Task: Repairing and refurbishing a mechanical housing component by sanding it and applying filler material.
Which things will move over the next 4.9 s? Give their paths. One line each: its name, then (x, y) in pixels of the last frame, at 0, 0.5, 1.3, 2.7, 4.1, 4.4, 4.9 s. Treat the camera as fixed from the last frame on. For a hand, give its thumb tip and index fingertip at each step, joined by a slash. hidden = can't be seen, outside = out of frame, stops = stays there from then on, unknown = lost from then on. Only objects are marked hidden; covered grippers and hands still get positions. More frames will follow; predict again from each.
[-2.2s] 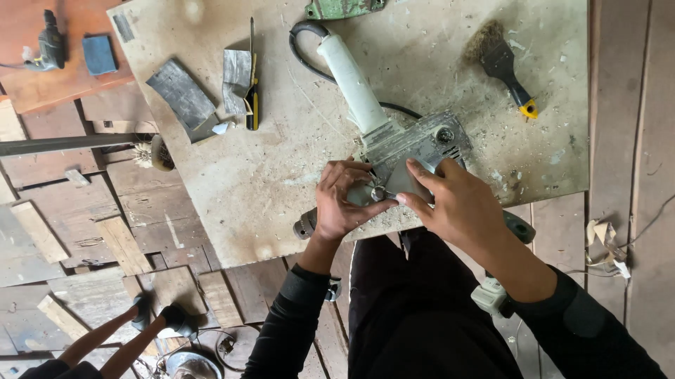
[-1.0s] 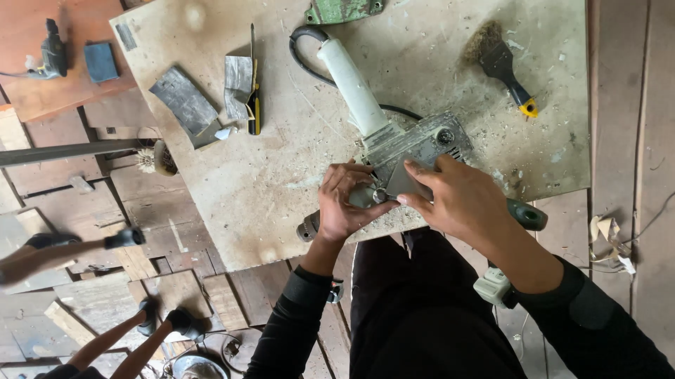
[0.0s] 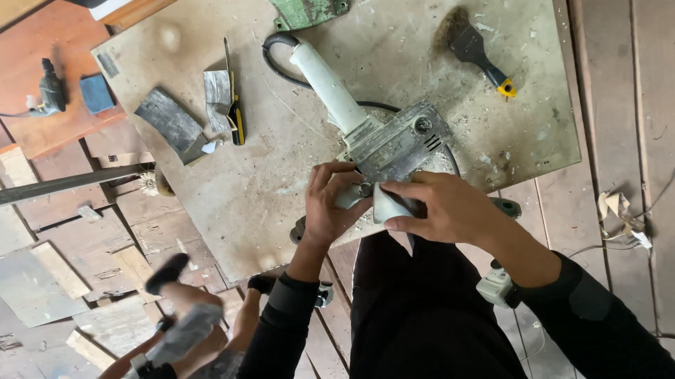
green-handled putty knife: (409, 204) (406, 200) (403, 196) (403, 196) (416, 187) (412, 185) (410, 177)
right hand: (389, 227)/(384, 184) (381, 225)/(379, 182) (379, 223)/(378, 181) (381, 221)/(379, 180) (402, 199)/(391, 183) (394, 196)/(391, 183) (391, 198)/(393, 180)

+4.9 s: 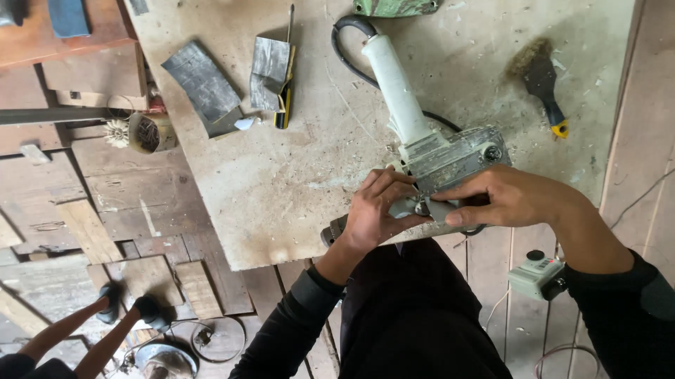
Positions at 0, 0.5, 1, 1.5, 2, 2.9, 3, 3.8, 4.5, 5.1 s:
green-handled putty knife: (462, 205) (466, 222) (465, 223) (464, 222) (467, 223) (459, 221) (461, 223) (444, 223) (447, 216) (452, 215)
right hand: (446, 226)/(436, 201) (444, 252)/(440, 207) (444, 249)/(436, 204) (443, 248)/(434, 201) (445, 251)/(434, 205) (432, 249)/(432, 203) (434, 250)/(435, 204) (426, 245)/(436, 197) (427, 239)/(448, 199) (431, 241)/(454, 196)

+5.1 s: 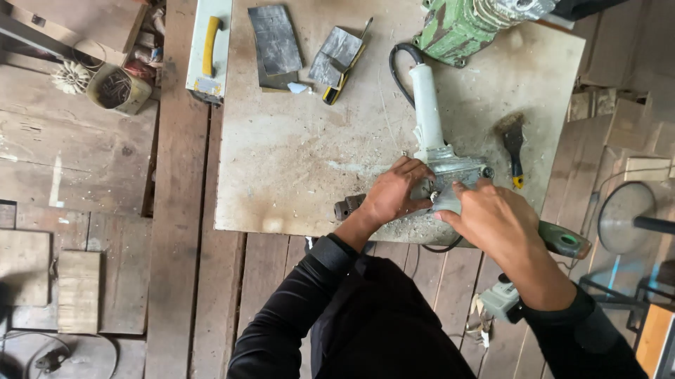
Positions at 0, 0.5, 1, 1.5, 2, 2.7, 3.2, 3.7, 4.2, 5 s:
left hand: (427, 206)/(432, 179) (429, 204)/(434, 176) (415, 184)/(437, 169) (420, 184)/(439, 170) (418, 183)/(439, 168) (419, 181)/(439, 167) stops
right hand: (438, 219)/(458, 188) (440, 217)/(460, 185) (439, 218)/(461, 185) (438, 213)/(463, 189) (444, 214)/(470, 187) (436, 211)/(461, 180) (440, 207)/(464, 178) (441, 204)/(467, 184) (444, 214)/(461, 176) (444, 214)/(458, 175)

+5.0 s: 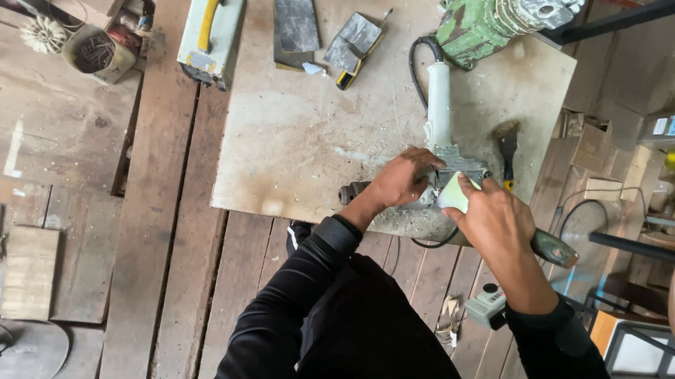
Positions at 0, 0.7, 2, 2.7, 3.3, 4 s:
left hand: (420, 181)/(440, 165) (416, 181)/(438, 165) (442, 212)/(444, 176) (442, 210)/(443, 173) stops
right hand: (444, 214)/(459, 177) (438, 218)/(451, 177) (448, 202)/(465, 198) (448, 198)/(463, 196) (448, 202)/(464, 199) (442, 204)/(456, 203)

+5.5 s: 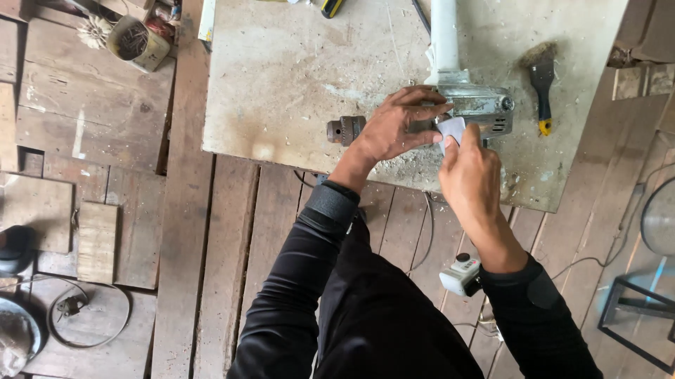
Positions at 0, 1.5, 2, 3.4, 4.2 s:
grey-white electric drill: (456, 101) (456, 85) (457, 80) (458, 74) (454, 71)
green-handled putty knife: (455, 135) (451, 127) (444, 134) (439, 135) (439, 129)
left hand: (443, 145)/(451, 108) (441, 138)/(449, 107) (436, 139)/(449, 105) (430, 132)/(449, 101) (428, 129)/(447, 101)
right hand: (450, 139)/(462, 136) (444, 126)/(455, 132) (437, 130)/(443, 142) (434, 132)/(440, 140) (433, 128)/(440, 137)

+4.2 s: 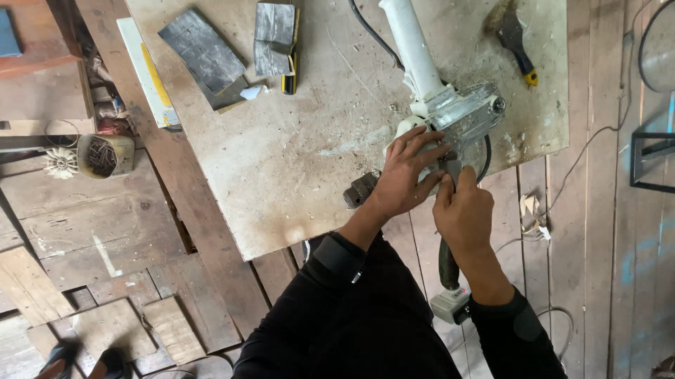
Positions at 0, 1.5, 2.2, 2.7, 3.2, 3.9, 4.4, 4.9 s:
grey-white electric drill: (445, 115) (452, 136) (459, 143) (461, 136) (454, 132) stops
green-handled putty knife: (451, 176) (489, 165) (479, 158) (486, 175) (477, 175) (481, 173) stops
left hand: (441, 177)/(449, 147) (441, 170)/(440, 161) (453, 192)/(446, 176) (454, 188)/(435, 150) (451, 194)/(428, 133) (452, 195)/(427, 136) stops
right hand: (446, 177)/(455, 183) (492, 168)/(495, 161) (477, 165)/(456, 135) (491, 195)/(457, 166) (480, 190)/(447, 178) (484, 195)/(452, 181) (488, 196)/(457, 183) (487, 200)/(457, 186)

